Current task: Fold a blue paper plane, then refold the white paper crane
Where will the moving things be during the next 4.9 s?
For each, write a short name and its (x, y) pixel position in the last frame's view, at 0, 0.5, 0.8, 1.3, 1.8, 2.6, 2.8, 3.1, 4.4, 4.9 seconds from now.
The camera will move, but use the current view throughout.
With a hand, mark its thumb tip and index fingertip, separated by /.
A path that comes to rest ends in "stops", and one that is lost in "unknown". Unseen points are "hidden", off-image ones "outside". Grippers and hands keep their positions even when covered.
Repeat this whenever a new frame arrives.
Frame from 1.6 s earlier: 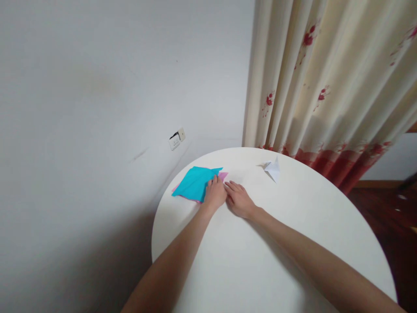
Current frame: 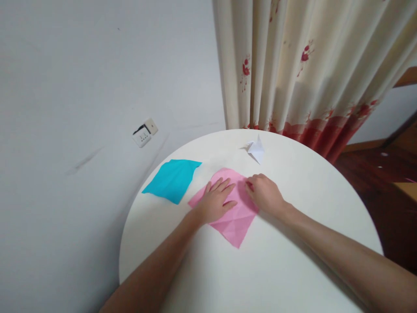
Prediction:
pink paper sheet: (231, 209) (233, 189) (234, 193) (234, 193) (232, 188) (235, 194) (237, 194) (233, 193) (235, 190) (239, 190)
left hand: (235, 202)/(237, 185) (230, 196)/(225, 176) (231, 206)/(228, 178) (230, 203)/(226, 177) (220, 180)/(220, 180) (223, 184)/(224, 171) (236, 196)/(236, 182) (233, 194)/(236, 180) (236, 198)/(235, 182) unknown
right hand: (245, 184)/(244, 187) (242, 194)/(241, 181) (243, 190)/(240, 173) (243, 194)/(242, 178) (251, 175)/(251, 177) (247, 177)/(249, 177) (251, 179)/(248, 169) (235, 194)/(232, 178) (250, 178)/(246, 173) (254, 176)/(254, 171)

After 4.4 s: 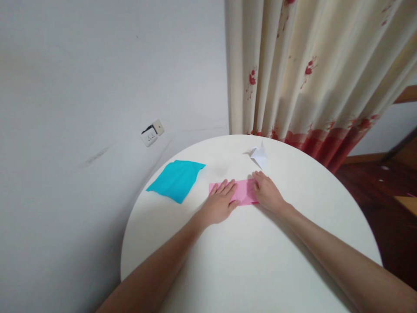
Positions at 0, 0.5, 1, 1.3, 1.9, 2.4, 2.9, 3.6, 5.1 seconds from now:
pink paper sheet: (238, 193) (241, 193) (242, 192) (241, 189) (227, 203) (224, 202) (226, 208) (223, 221) (225, 203)
right hand: (253, 182)/(249, 178) (256, 181)/(256, 176) (255, 183)/(255, 174) (254, 179)/(253, 168) (246, 185)/(245, 174) (249, 185)/(243, 184) (256, 185)/(244, 178) (241, 201)/(247, 205) (252, 182)/(259, 191)

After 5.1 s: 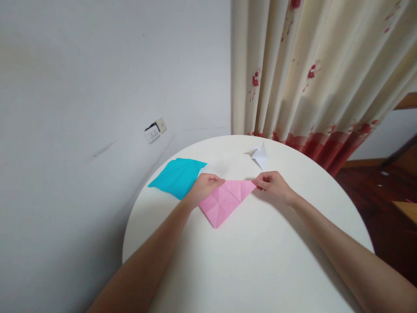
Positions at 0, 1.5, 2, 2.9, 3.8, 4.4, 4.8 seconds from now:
pink paper sheet: (225, 199) (232, 214) (226, 202) (238, 216) (228, 207) (226, 201) (240, 217)
left hand: (226, 181)/(224, 185) (234, 193)/(233, 197) (226, 183)/(224, 187) (236, 185)/(236, 200) (230, 188)/(230, 193) (227, 182)/(226, 187) (241, 197)/(238, 203)
right hand: (252, 180)/(259, 188) (240, 198)/(254, 204) (257, 188)/(266, 197) (239, 199)/(249, 206) (243, 194)/(257, 201) (263, 190)/(271, 196) (244, 191)/(250, 200)

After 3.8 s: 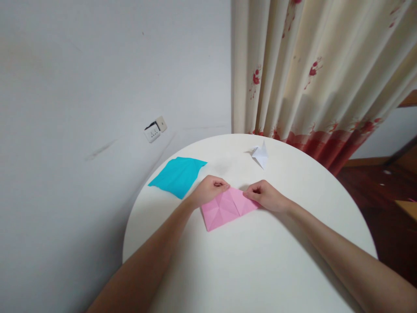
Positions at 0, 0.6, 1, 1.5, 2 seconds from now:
pink paper sheet: (228, 207) (226, 200) (239, 217) (240, 208) (241, 191)
left hand: (230, 187)/(230, 192) (227, 181)/(226, 186) (240, 196)/(238, 203) (235, 196)/(234, 195) (232, 183)/(231, 170)
right hand: (243, 193)/(257, 201) (263, 190)/(271, 195) (244, 191)/(250, 200) (242, 192)/(249, 198) (248, 178)/(253, 185)

